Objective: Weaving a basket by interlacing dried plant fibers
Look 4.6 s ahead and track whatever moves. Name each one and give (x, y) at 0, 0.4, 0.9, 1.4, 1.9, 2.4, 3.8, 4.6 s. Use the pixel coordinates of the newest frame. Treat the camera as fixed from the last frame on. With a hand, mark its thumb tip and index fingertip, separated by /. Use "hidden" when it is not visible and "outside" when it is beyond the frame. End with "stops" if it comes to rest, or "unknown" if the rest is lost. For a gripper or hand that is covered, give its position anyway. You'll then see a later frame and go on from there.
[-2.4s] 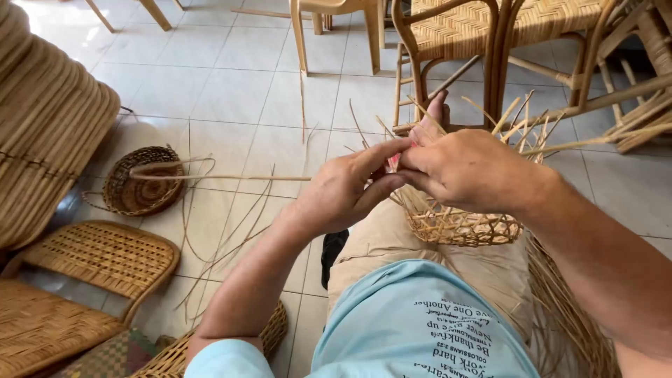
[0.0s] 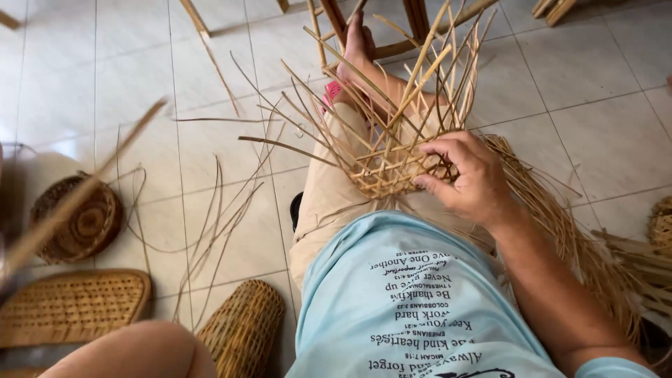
unfinished woven basket with loose spokes: (401, 168) (422, 197) (421, 198) (414, 196) (408, 200) (405, 200) (415, 202) (426, 202)
long thin rattan weaving strip: (84, 191) (368, 197) (382, 184) (392, 177) (386, 180) (390, 179) hidden hidden
left hand: (58, 240)/(68, 224) (353, 207)/(361, 185) (374, 186)/(364, 197) (387, 185)/(387, 177) (378, 189)/(377, 180) (384, 189)/(381, 180) (401, 193)/(403, 184) (424, 185)/(427, 175)
right hand: (417, 174)/(419, 144) (440, 212)/(450, 167) (441, 219)/(445, 166) (430, 191)/(426, 165) (424, 186)/(416, 172) (428, 189)/(418, 179) (428, 185)/(435, 189) (433, 183)/(430, 178)

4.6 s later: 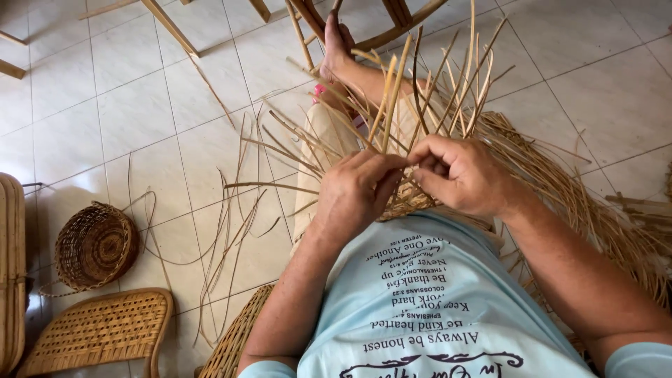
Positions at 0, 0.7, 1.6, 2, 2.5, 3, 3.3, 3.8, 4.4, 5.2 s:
unfinished woven basket with loose spokes: (407, 189) (408, 183) (400, 193) (398, 191) (407, 193) (403, 190) (398, 191) (411, 189) (407, 203) (404, 199)
left hand: (405, 173)/(406, 162) (398, 158)/(396, 155) (393, 167)/(391, 169) (393, 167)/(394, 169) (396, 175)/(395, 177) (374, 187)/(369, 177) (364, 184)/(358, 181) (377, 175)/(369, 181) (393, 185)/(390, 184) (387, 193)/(383, 184)
right hand: (414, 170)/(411, 165) (423, 171)/(413, 145) (419, 175)/(407, 156) (418, 175)/(406, 159) (419, 175)/(406, 162) (422, 173)/(413, 164) (418, 171)/(406, 164) (462, 148)/(460, 141) (412, 191)/(406, 173) (429, 195)/(417, 166)

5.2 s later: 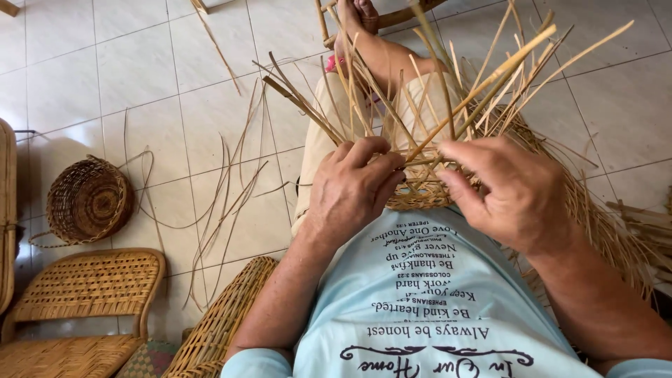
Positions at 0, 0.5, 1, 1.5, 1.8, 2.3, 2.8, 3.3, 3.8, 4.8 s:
unfinished woven basket with loose spokes: (420, 181) (406, 185) (409, 183) (401, 179) (408, 181) (404, 182) (404, 182) (402, 186) (398, 181) (408, 179)
left hand: (403, 173)/(399, 163) (397, 179)/(394, 171) (398, 169)/(396, 165) (344, 199)/(341, 173) (398, 161)/(402, 161) (408, 122)/(398, 73) (428, 141)/(429, 148) (409, 167)/(421, 149) (337, 150)/(332, 131) (398, 174)/(404, 150)
right hand: (446, 179)/(438, 148) (411, 176)/(400, 164) (418, 168)/(410, 162) (416, 165)/(413, 165) (415, 165)/(414, 164) (415, 166)/(410, 161) (415, 173)/(418, 174) (412, 173)/(412, 174) (416, 167)/(417, 171) (418, 162)/(418, 163)

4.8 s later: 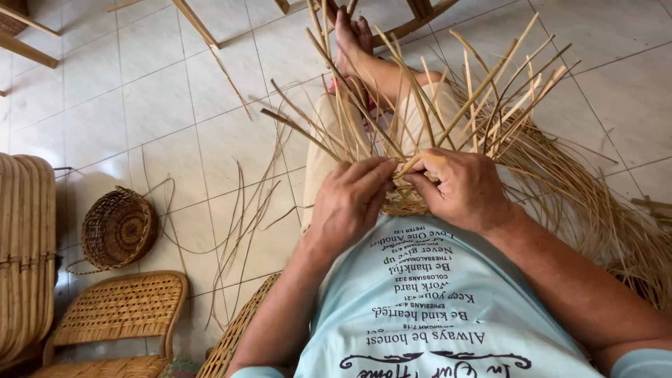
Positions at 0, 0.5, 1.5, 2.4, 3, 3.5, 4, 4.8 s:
unfinished woven basket with loose spokes: (403, 189) (404, 189) (426, 187) (417, 182) (405, 184) (402, 183) (393, 184) (399, 187)
left hand: (393, 185)/(397, 162) (388, 176)/(392, 165) (413, 165)/(407, 158) (403, 158)/(394, 157) (383, 170)/(390, 158) (370, 184)/(358, 142) (356, 184)/(364, 175) (379, 181)/(381, 167)
right hand: (412, 173)/(413, 173) (410, 165)/(405, 164) (417, 160)/(416, 149) (424, 153)/(411, 112) (417, 165)/(410, 134) (426, 160)/(413, 152) (423, 160)/(413, 158) (422, 167)/(405, 142)

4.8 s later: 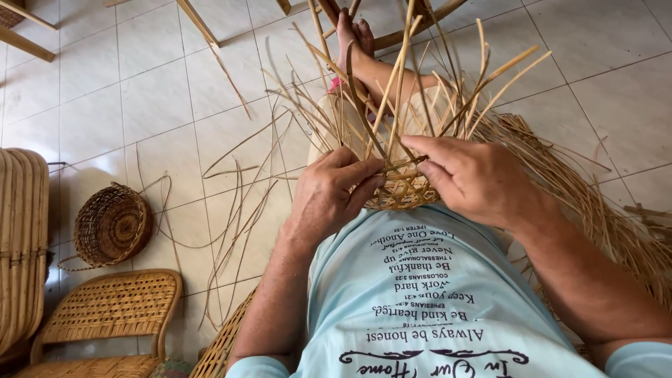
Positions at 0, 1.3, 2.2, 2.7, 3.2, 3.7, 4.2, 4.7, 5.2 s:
left hand: (381, 178)/(383, 163) (370, 179)/(367, 159) (411, 132)/(385, 121) (312, 135)/(324, 133) (316, 234)/(337, 233) (407, 199)/(395, 146) (401, 188)/(402, 158) (397, 180)/(398, 162) (398, 167)/(397, 158)
right hand: (423, 165)/(408, 140) (407, 160)/(400, 165) (404, 162)/(405, 167) (407, 161)/(403, 169) (405, 165)/(406, 165) (415, 158)/(414, 166) (409, 162)/(413, 171) (405, 151)/(413, 162) (413, 148)/(406, 152)

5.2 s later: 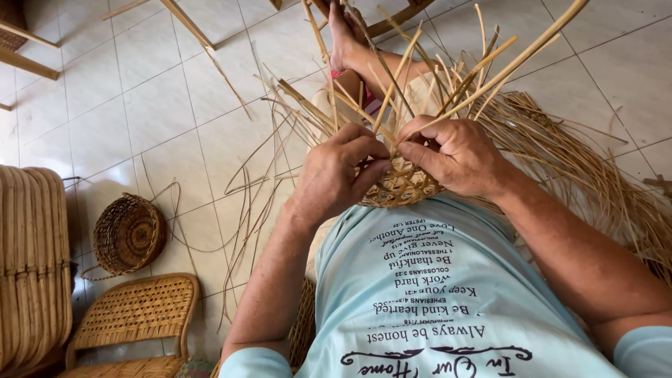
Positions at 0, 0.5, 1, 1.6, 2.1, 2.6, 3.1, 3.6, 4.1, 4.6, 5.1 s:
unfinished woven basket with loose spokes: (399, 180) (403, 178) (410, 182) (399, 179) (397, 179) (402, 176) (412, 164) (403, 172) (404, 173) (393, 180) (406, 177)
left hand: (388, 165)/(386, 156) (383, 164)/(387, 161) (398, 168)/(394, 164) (389, 161)/(384, 158) (387, 182)/(383, 160) (389, 179)/(385, 153) (415, 173)/(406, 142) (399, 172)/(393, 144) (403, 174)/(399, 145) (385, 181)/(381, 151) (402, 188)/(396, 144)
right hand: (402, 144)/(396, 149) (409, 145)/(391, 137) (413, 156)/(402, 153) (409, 155)/(380, 124) (401, 163)/(377, 142) (430, 161)/(413, 134) (441, 146)/(433, 116) (422, 144)/(411, 140) (422, 146)/(408, 141) (401, 162)/(389, 150) (421, 157)/(414, 153)

